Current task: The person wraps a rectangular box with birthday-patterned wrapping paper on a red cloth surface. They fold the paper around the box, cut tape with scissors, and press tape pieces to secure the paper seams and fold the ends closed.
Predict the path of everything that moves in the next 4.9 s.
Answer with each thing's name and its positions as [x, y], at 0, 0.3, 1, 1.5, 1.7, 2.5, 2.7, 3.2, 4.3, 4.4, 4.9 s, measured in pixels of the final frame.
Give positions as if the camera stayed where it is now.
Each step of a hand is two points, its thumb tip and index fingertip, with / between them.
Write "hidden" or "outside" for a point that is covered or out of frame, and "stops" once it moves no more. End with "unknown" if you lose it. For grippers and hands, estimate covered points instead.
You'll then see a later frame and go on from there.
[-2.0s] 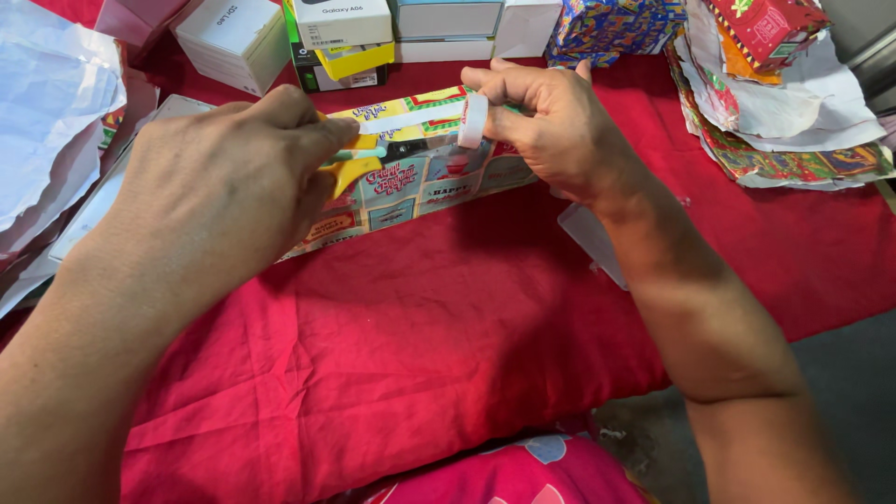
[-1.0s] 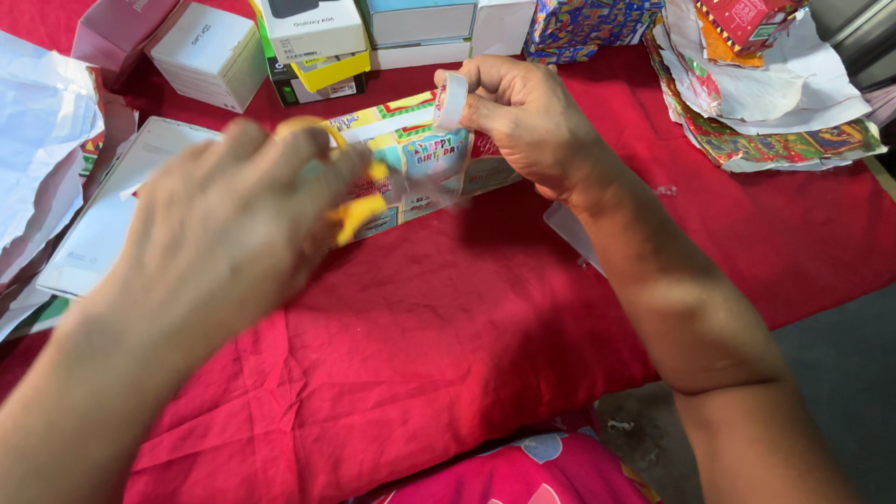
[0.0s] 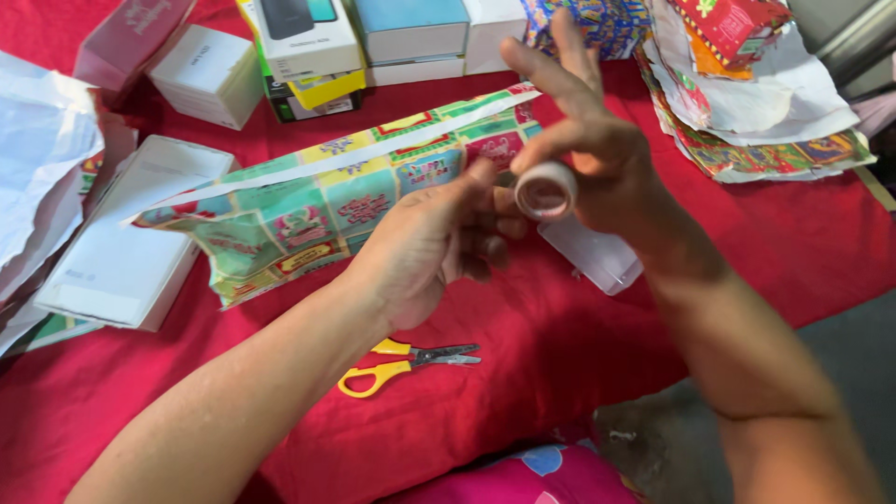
box in birthday wrapping paper: [343, 199] [343, 199] [343, 199] [343, 199] [343, 199] [412, 117] [342, 52] [360, 36] [358, 12] [353, 7] [359, 19]
small roll of clear tape: [545, 193] [602, 235] hidden hidden hidden [651, 286] stops
left hand: [477, 168]/[510, 204] [569, 212]/[571, 228] [651, 241]/[639, 238] [651, 235]/[639, 206] [659, 235]/[650, 198] [371, 155]/[349, 59] [261, 8]/outside outside/[295, 2] [322, 30]/[276, 19] [322, 28]/[273, 18] [312, 18]/outside
right hand: [511, 189]/[522, 173] [590, 223]/[594, 197] [666, 277]/[678, 279] [650, 286]/[670, 289] [654, 276]/[679, 269] [425, 285]/[411, 246] [410, 214]/[405, 169] [499, 164]/[530, 78] [489, 134]/[488, 120] [485, 139]/[488, 130] [481, 145]/[511, 97]

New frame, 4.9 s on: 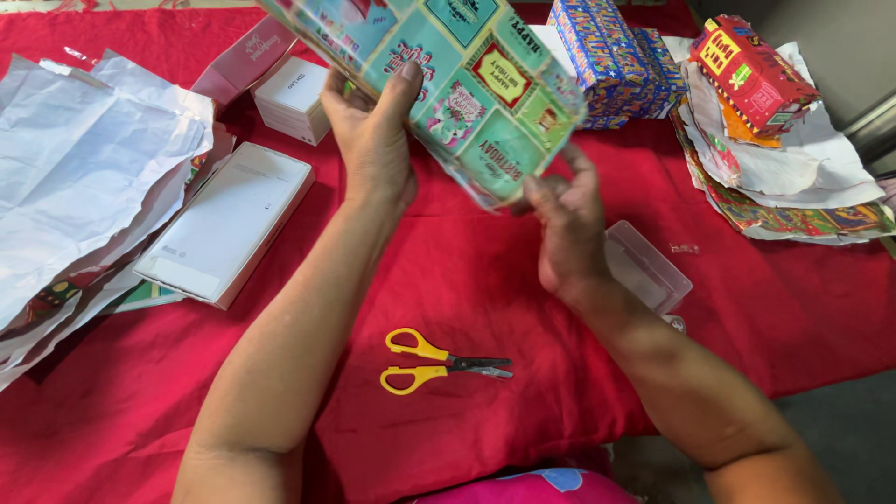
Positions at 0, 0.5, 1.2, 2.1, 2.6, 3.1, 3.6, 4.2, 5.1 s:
box in birthday wrapping paper: [437, 70] [551, 103] [562, 99] [520, 147] [488, 157] [487, 165] [476, 180] stops
left hand: [409, 67]/[354, 45] [419, 168]/[436, 41] [456, 142]/[458, 45] [417, 176]/[453, 128] [399, 204]/[429, 156] [402, 210]/[440, 167] [394, 212]/[446, 187] [423, 225]/[451, 187] [432, 222]/[440, 198]
right hand: [531, 180]/[559, 143] [547, 158]/[582, 134] [561, 189]/[565, 169] [511, 178]/[513, 139] [513, 190]/[528, 144] [515, 207]/[541, 167] [514, 212]/[506, 194] [508, 220]/[506, 185] [507, 217]/[502, 198]

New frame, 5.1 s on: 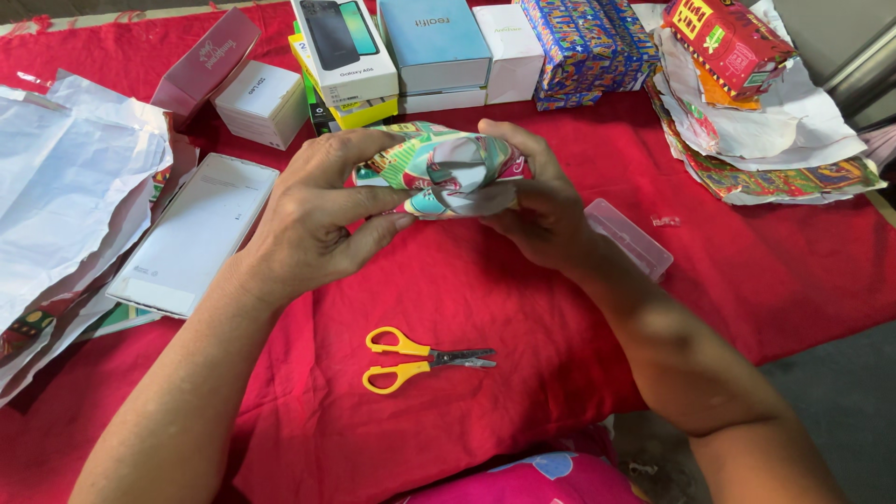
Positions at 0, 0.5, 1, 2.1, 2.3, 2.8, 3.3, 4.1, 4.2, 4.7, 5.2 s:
box in birthday wrapping paper: [441, 171] [443, 184] [452, 189] [444, 200] [440, 200] [439, 196] [438, 190] [460, 183] [458, 183] [455, 191] [451, 203]
left hand: [401, 224]/[405, 200] [396, 232]/[416, 210] [400, 237]/[429, 218] [411, 236]/[431, 226] [426, 235]/[436, 220] [428, 233]/[444, 223] [419, 236]/[436, 224] [415, 226]/[432, 211] [419, 226]/[433, 213] [432, 241]/[435, 234] [460, 284]/[463, 273]
right hand: [480, 212]/[473, 193] [490, 228]/[486, 189] [566, 236]/[529, 196] [484, 176]/[458, 167] [463, 186]/[442, 181] [479, 217]/[464, 208] [458, 220]/[465, 212] [512, 182]/[521, 172] [494, 195]/[510, 167] [484, 233]/[497, 177] [523, 253]/[532, 217]

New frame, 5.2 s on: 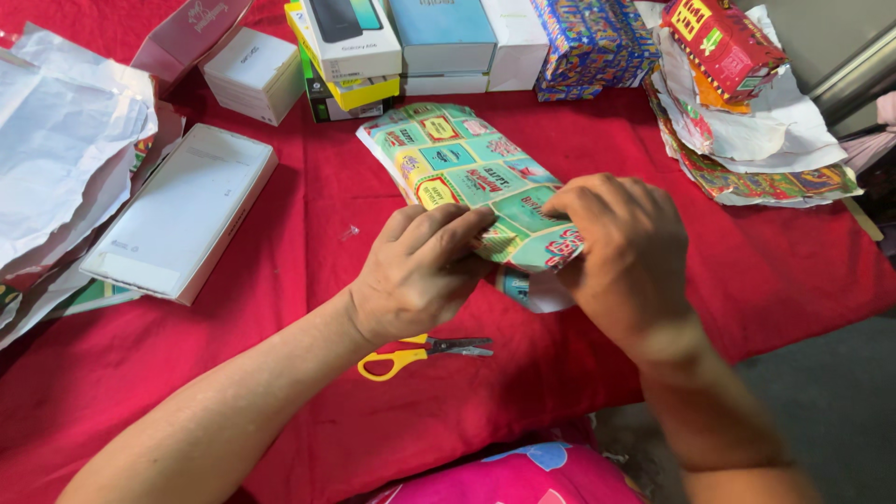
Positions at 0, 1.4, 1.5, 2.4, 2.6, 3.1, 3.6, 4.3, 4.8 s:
box in birthday wrapping paper: [469, 189] [482, 169] [482, 167] [468, 165] [467, 159] [458, 164] [462, 163] [454, 175] [434, 205]
left hand: [473, 273]/[477, 262] [450, 202]/[458, 188] [444, 199]/[455, 183] [431, 215]/[440, 192] [432, 202]/[433, 179] [434, 207]/[424, 187] [436, 205]/[432, 133] [434, 240]/[452, 217] [409, 297]/[425, 255]
right hand: [539, 245]/[552, 208] [625, 158]/[622, 129] [594, 147]/[593, 108] [486, 178]/[500, 130] [530, 178]/[549, 108] [512, 215]/[503, 186] [518, 207]/[520, 171] [520, 243]/[517, 208] [501, 284]/[494, 272]

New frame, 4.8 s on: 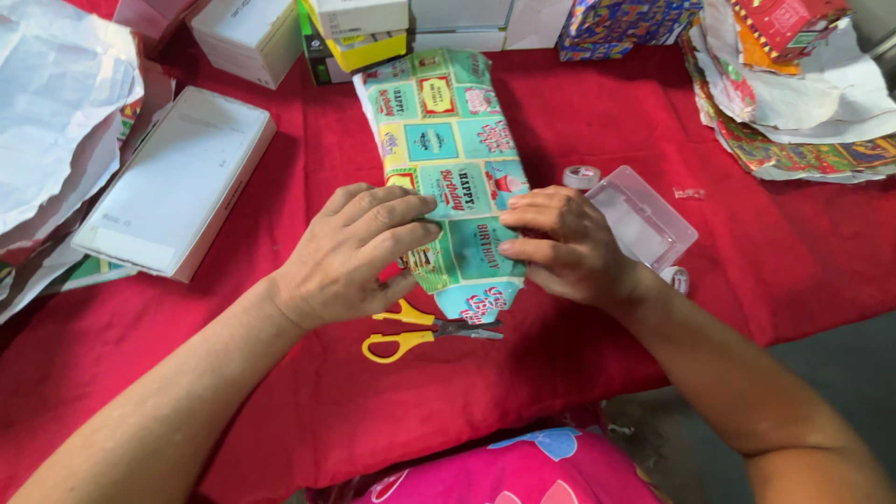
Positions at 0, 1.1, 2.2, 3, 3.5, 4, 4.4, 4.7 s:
box in birthday wrapping paper: [445, 171] [463, 181] [505, 129] [444, 36] [412, 19] [421, 28] [424, 16] [446, 33]
left hand: [416, 271]/[434, 227] [404, 197]/[410, 178] [448, 192]/[479, 120] [379, 1]/outside [344, 4]/outside [357, 18]/outside [355, 18]/[293, 8] [392, 47]/[330, 13]
right hand: [516, 258]/[510, 247] [516, 216]/[522, 148] [556, 160]/[557, 118] [521, 169]/[580, 81] [523, 158]/[526, 132] [594, 107]/[588, 120] [525, 176]/[531, 159] [525, 174]/[520, 138]

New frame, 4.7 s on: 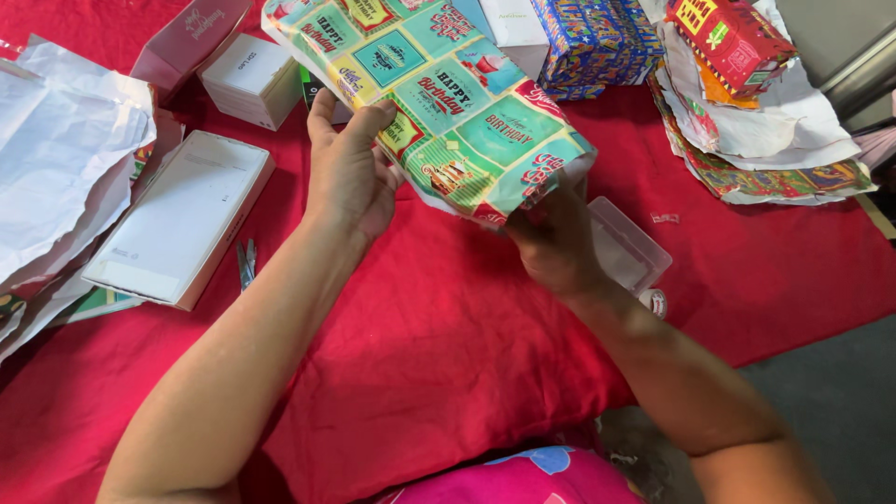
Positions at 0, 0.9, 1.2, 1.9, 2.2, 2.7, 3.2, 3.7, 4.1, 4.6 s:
box in birthday wrapping paper: [431, 95] [404, 85] [413, 89] [546, 168] [529, 166] [528, 182] [530, 189] [522, 204] stops
left hand: [386, 107]/[335, 81] [353, 99]/[276, 67] [358, 111]/[273, 59] [441, 198]/[475, 149] [464, 202]/[500, 185] [493, 238]/[506, 200] [514, 265]/[517, 214] [509, 264]/[515, 226] [513, 285]/[503, 234] [503, 248]/[516, 235]
right hand: [504, 209]/[498, 179] [649, 155]/[594, 116] [564, 160]/[580, 121] [569, 209]/[593, 116] [509, 209]/[544, 132] [510, 216]/[531, 158] [510, 231]/[524, 171] [505, 256]/[517, 197] [520, 231]/[525, 162] [499, 259]/[522, 173]

